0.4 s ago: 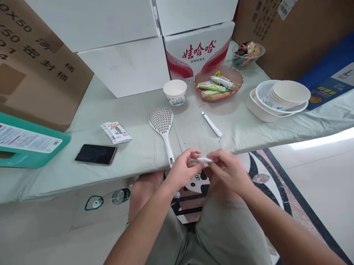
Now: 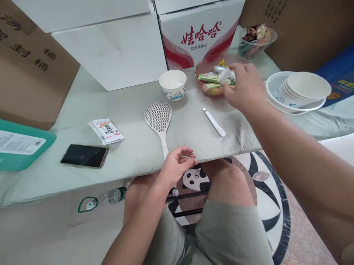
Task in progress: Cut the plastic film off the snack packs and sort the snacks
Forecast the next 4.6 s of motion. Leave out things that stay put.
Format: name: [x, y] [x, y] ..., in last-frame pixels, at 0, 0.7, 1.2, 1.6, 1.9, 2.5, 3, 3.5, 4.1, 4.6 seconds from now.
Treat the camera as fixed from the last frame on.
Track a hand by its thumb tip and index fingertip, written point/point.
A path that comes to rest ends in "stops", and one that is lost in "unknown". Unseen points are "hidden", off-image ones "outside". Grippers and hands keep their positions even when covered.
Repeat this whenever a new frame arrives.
small folded wad of clear plastic film: [224, 76] [142, 99] hidden hidden hidden hidden hidden hidden hidden hidden
bundle of white snack packets with a yellow bar: [106, 131] [106, 131] [111, 129] [167, 142] [181, 149] [183, 155] [187, 152] [173, 127] [169, 147] [161, 134]
clear plastic film wrap: hidden hidden hidden [163, 143] [179, 148] [182, 154] [187, 151] [173, 126] [168, 147] [160, 133]
white utility knife: [214, 122] [214, 122] [214, 122] [214, 122] [214, 122] [214, 122] [213, 124] [205, 104] [178, 126] [181, 137]
left hand: [198, 160]/[192, 154] [117, 154]/[127, 165] unknown
right hand: [224, 87]/[226, 77] [111, 144]/[108, 133] [115, 137]/[111, 124] [162, 152]/[165, 140] [183, 161]/[187, 150] [210, 139]/[210, 131] [217, 132]/[216, 123] [191, 121]/[191, 118] [164, 142]/[167, 142] [175, 136]/[173, 136]

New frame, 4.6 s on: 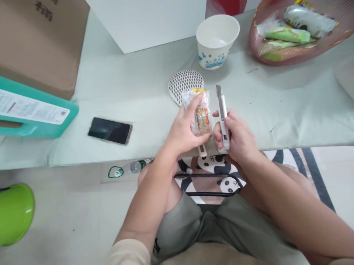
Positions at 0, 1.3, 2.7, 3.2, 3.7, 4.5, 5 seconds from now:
bundle of white snack packets with a yellow bar: [198, 112] [198, 107] [183, 102] [207, 104] [187, 104] [208, 132] [212, 129]
clear plastic film wrap: [197, 110] [197, 107] [183, 102] [206, 106] [190, 112] [201, 139] [209, 128]
white utility knife: [223, 118] [225, 134] [240, 114] [260, 107] stops
left hand: [216, 136]/[204, 94] [205, 125]/[201, 92] [178, 100]/[171, 79] [209, 113]/[208, 88] [185, 95]/[177, 79] [213, 143]/[216, 104] [213, 141]/[215, 101]
right hand: [220, 117]/[214, 117] [216, 126]/[216, 140] [230, 115]/[226, 120] [216, 124]/[218, 113] [204, 143]/[207, 146] [224, 118]/[223, 119] [250, 96]/[243, 99]

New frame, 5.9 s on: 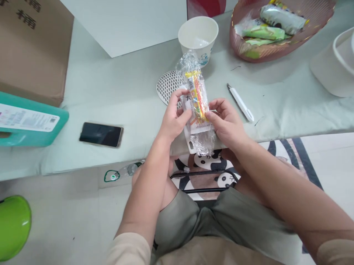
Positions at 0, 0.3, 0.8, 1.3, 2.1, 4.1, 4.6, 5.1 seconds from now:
bundle of white snack packets with a yellow bar: [197, 103] [203, 102] [210, 97] [216, 101] [222, 104] hidden outside [263, 18]
clear plastic film wrap: [197, 102] [202, 102] [209, 99] [214, 101] [206, 100] [165, 106] [169, 102] [170, 100]
left hand: [195, 110]/[190, 94] [203, 111]/[198, 103] [212, 122]/[200, 111] [196, 108]/[191, 115] [176, 94]/[170, 92] [127, 86]/[129, 86] [129, 82]/[133, 80] [136, 78]/[138, 74]
right hand: [204, 112]/[207, 107] [215, 102]/[208, 101] [209, 109]/[221, 91] [214, 106]/[224, 92] [227, 102]/[223, 96] unknown

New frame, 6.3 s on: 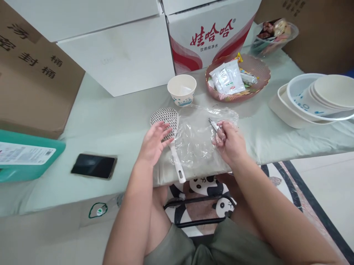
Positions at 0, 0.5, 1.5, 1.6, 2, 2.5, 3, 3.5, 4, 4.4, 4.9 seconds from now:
clear plastic film wrap: [204, 138] [220, 164] [185, 143] [186, 144] [192, 139] [185, 137] [185, 144] [183, 140] [190, 135] [187, 146] [181, 146]
left hand: [161, 124]/[163, 122] [177, 132]/[198, 138] [156, 126]/[156, 127] [159, 129]/[158, 128] [160, 131]/[155, 126] [153, 135]/[152, 128] [144, 127]/[145, 133] [145, 126]/[143, 131] [156, 136]/[153, 133] [157, 141]/[155, 135] [142, 128]/[143, 134]
right hand: [219, 118]/[219, 126] [243, 142]/[230, 159] [210, 135]/[211, 131] [213, 134]/[212, 132] [220, 129]/[229, 116] [214, 136]/[211, 131] [218, 129]/[223, 131] [202, 142]/[210, 139] [209, 136]/[212, 132] [213, 138]/[218, 138] unknown

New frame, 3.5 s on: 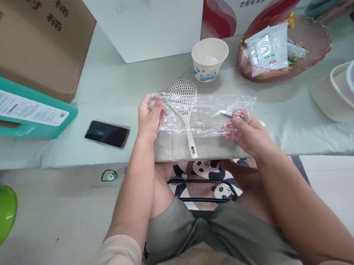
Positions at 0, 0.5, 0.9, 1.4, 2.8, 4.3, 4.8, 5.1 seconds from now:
clear plastic film wrap: [204, 115] [211, 112] [206, 123] [198, 123] [183, 145] [206, 131] [223, 136] [224, 129]
left hand: [164, 92]/[159, 100] [173, 108]/[169, 105] [174, 113]/[172, 107] [159, 96]/[159, 104] [166, 98]/[167, 87] [202, 112]/[207, 128] [207, 122]/[215, 141] [206, 147]/[210, 147]
right hand: [226, 120]/[233, 118] [234, 115]/[236, 111] [238, 117]/[242, 118] unknown

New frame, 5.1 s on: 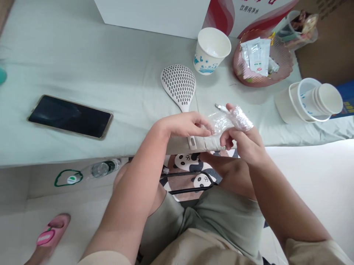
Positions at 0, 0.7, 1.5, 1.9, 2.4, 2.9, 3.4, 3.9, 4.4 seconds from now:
clear plastic film wrap: [231, 121] [215, 122] [196, 105] [197, 106] [223, 37] [245, 56] [238, 30] hidden hidden
pink film-wrapped snack pack: hidden [117, 61] [117, 61] [117, 61] [117, 61] [117, 61] [117, 61] [117, 61] [126, 69]
left hand: [214, 137]/[212, 138] [223, 123]/[224, 123] [206, 111]/[201, 105] [201, 110]/[195, 114] [193, 84]/[194, 90] [194, 83]/[195, 87] [181, 78]/[183, 82] [115, 66]/[128, 70] [87, 76]/[100, 74]
right hand: [227, 135]/[220, 134] [207, 135]/[206, 147] [209, 118]/[214, 102] [196, 112]/[195, 109] [224, 52]/[221, 44] [241, 67]/[239, 52] [238, 42]/[238, 29] [137, 75]/[117, 53] [137, 83]/[126, 63]

